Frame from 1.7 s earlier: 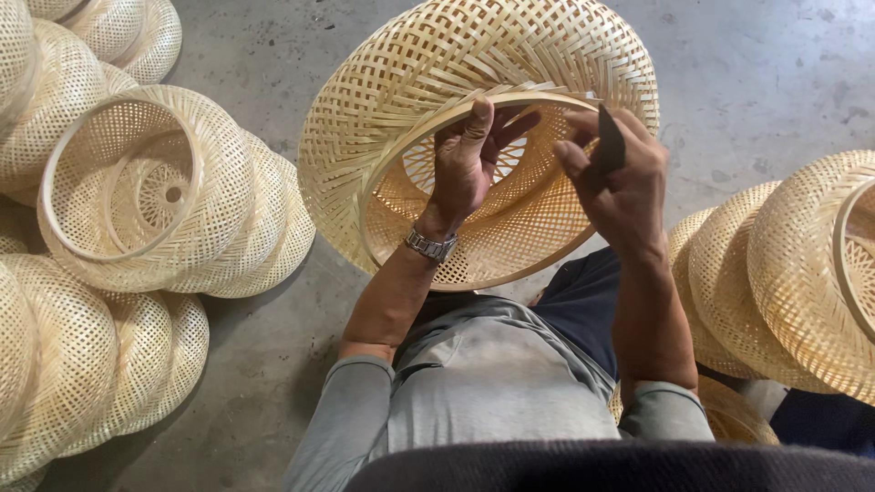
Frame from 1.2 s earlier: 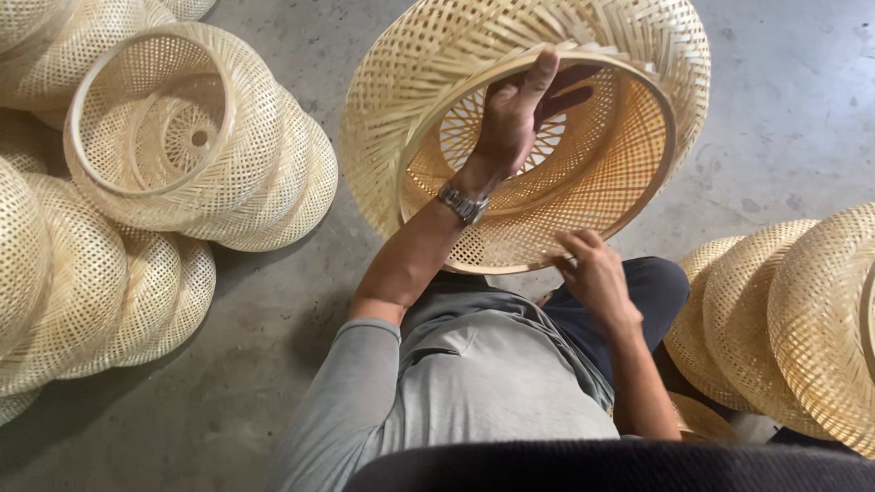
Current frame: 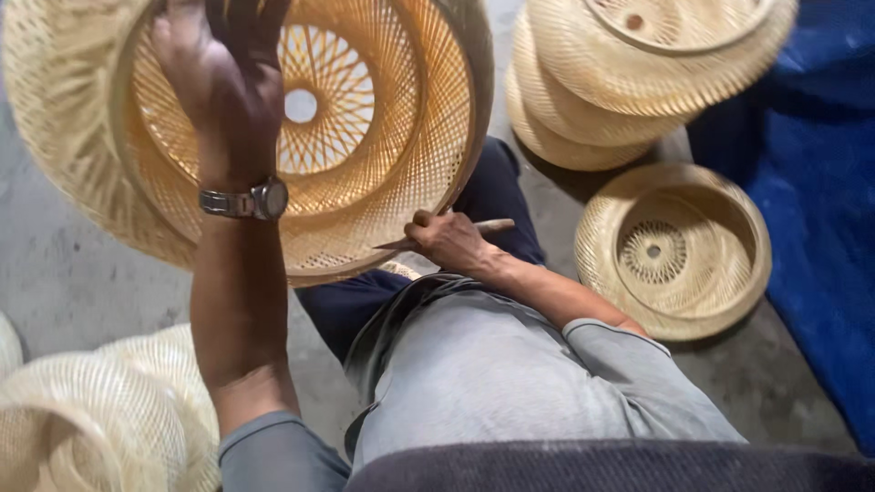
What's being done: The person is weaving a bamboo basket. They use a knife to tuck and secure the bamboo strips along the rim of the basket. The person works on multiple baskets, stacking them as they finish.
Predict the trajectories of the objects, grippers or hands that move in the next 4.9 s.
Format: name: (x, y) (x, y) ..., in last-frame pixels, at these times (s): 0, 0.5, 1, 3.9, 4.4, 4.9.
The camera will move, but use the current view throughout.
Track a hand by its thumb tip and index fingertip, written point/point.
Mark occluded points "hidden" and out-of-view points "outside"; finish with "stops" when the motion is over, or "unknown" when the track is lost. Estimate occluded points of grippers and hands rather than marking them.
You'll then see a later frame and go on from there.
woven bamboo basket: (260, 109) (469, 41) (618, 84) hidden hidden (734, 221)
knife with wooden handle: (448, 235) (533, 207) (562, 226) hidden hidden hidden
right hand: (410, 241)/(412, 233) (491, 193)/(504, 190) (524, 216)/(538, 190) unknown

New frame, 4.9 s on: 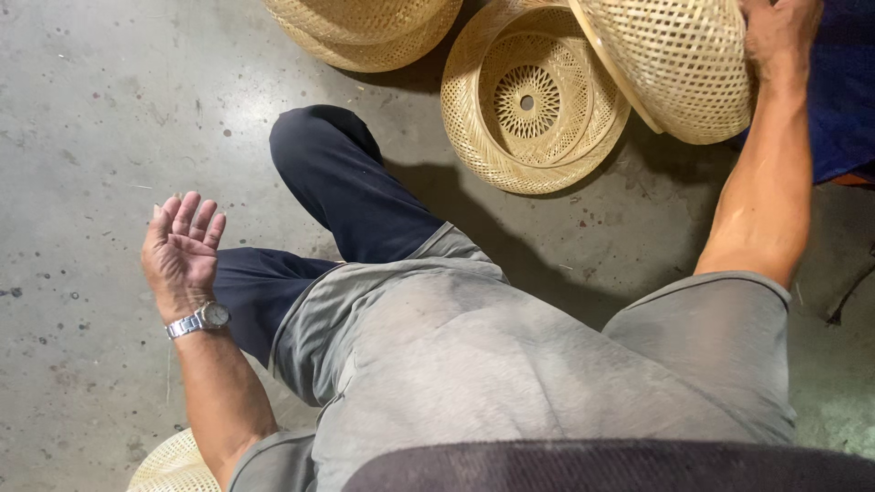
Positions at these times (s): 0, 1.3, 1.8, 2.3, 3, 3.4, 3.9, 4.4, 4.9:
woven bamboo basket: (670, 57) (583, 72) (598, 84) (604, 87) (607, 89) (615, 98) (615, 112) (611, 119) (585, 108)
knife with wooden handle: hidden hidden (572, 189) (567, 172) (564, 152) (565, 96) (587, 98) (580, 129) (671, 213)
left hand: (156, 211)/(177, 200) (199, 384)/(236, 316) outside outside outside outside outside/(115, 470) (98, 460)/(137, 418) (123, 366)/(165, 330)
right hand: (753, 2)/outside (549, 152)/(549, 149) (541, 179)/(549, 165) (545, 157)/(552, 159) (542, 141)/(550, 161) (544, 57)/(551, 72) (573, 59)/(576, 72) (560, 89)/(569, 99) (666, 157)/(686, 179)

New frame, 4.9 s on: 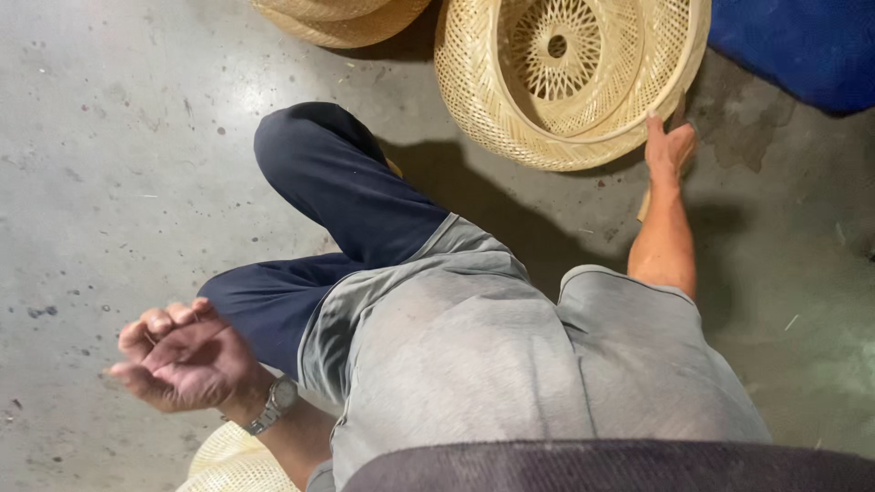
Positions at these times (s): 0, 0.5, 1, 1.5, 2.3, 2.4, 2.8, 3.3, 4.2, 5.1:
woven bamboo basket: (574, 57) (573, 71) (563, 67) (550, 63) (555, 52) (554, 46) (516, 111) stops
knife with wooden handle: (663, 161) (683, 121) (652, 114) (641, 95) (550, 183) (538, 195) (487, 244) (369, 379) (304, 433) (324, 340)
left hand: (112, 373)/(148, 335) (427, 70)/(418, 41) (499, 84)/(472, 105) (477, 107)/(467, 115) (491, 94)/(478, 101) (469, 94)/(461, 86) (123, 408)/(105, 407) outside outside outside
right hand: (653, 102)/(677, 124) (666, 91)/(683, 100) (651, 89)/(660, 86) (640, 82)/(650, 77) (640, 91)/(660, 82) (615, 105)/(635, 92) (463, 220)/(449, 230) (364, 406)/(353, 377) (264, 447)/(266, 443) (299, 343)/(301, 339)

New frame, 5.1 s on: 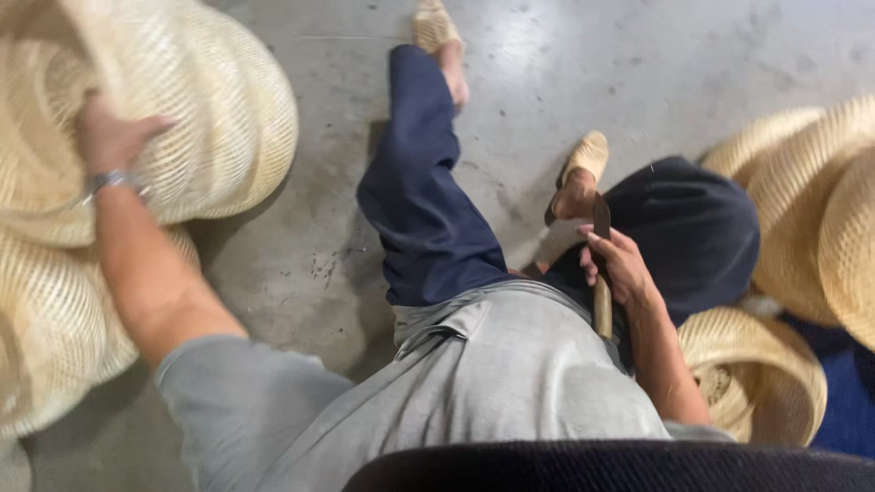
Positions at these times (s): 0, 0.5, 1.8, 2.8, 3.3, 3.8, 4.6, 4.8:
knife with wooden handle: (602, 267) (652, 256) (676, 163) (586, 166) (630, 166) (615, 169) (627, 219) (603, 209)
woven bamboo basket: (75, 109) (136, 128) (591, 54) (357, 172) (399, 193) (504, 278) (514, 215) (469, 193)
left hand: (174, 118)/(125, 89) (170, 106)/(135, 96) outside (372, 17)/outside (428, 25)/outside (501, 54)/(515, 44) outside outside
right hand: (592, 238)/(581, 232) (648, 230)/(632, 222) (633, 162)/(675, 85) (579, 137)/(557, 105) (587, 149)/(608, 105) (552, 177)/(651, 80) (552, 225)/(662, 148) (543, 218)/(625, 137)

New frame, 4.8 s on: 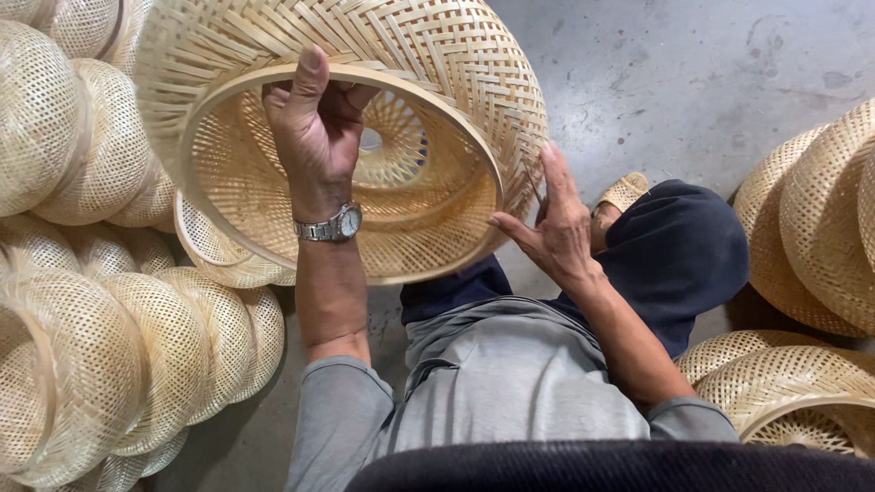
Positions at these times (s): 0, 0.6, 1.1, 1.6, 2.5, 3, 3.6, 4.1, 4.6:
knife with wooden handle: (544, 208) (559, 144) (555, 116) (594, 144) (589, 165) (589, 132) (587, 113) (638, 44) (640, 44)
woven bamboo basket: (342, 134) (332, 126) (359, 121) (352, 110) (347, 97) (356, 94) (351, 101) (360, 103) (360, 102)
left hand: (309, 59)/(322, 52) (355, 79)/(365, 68) (308, 94)/(339, 110) (295, 23)/(317, 30) (306, 50)/(320, 50) (321, 74)/(331, 70) (322, 72)/(337, 72) (330, 71)/(350, 82) (332, 73)/(352, 80)
right hand: (496, 218)/(551, 149) (507, 154)/(553, 83) (502, 135)/(561, 54) (579, 119)/(586, 82) (550, 91)/(539, 31) (531, 64)/(504, 27) (548, 87)/(548, 33) (519, 70)/outside (515, 67)/(476, 9)

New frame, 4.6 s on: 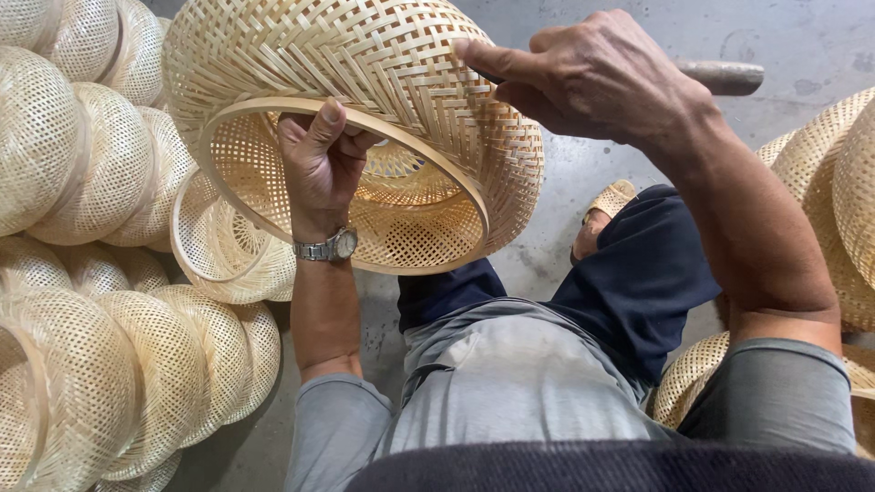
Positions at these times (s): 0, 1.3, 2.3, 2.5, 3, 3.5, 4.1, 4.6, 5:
knife with wooden handle: (615, 75) (622, 89) (633, 71) (639, 69) (652, 63) (636, 82) (674, 83) (597, 94) (582, 205)
woven bamboo basket: (353, 133) (373, 127) (374, 126) (373, 127) (376, 127) (377, 126) (377, 128) (364, 128) (333, 143)
right hand: (500, 97)/(460, 46) (507, 113)/(479, 33) (505, 101)/(471, 27) (504, 104)/(473, 30) (503, 101)/(468, 42) (508, 80)/(474, 23) (514, 127)/(471, 76) (562, 61)/(556, 2) (559, 160)/(548, 136)

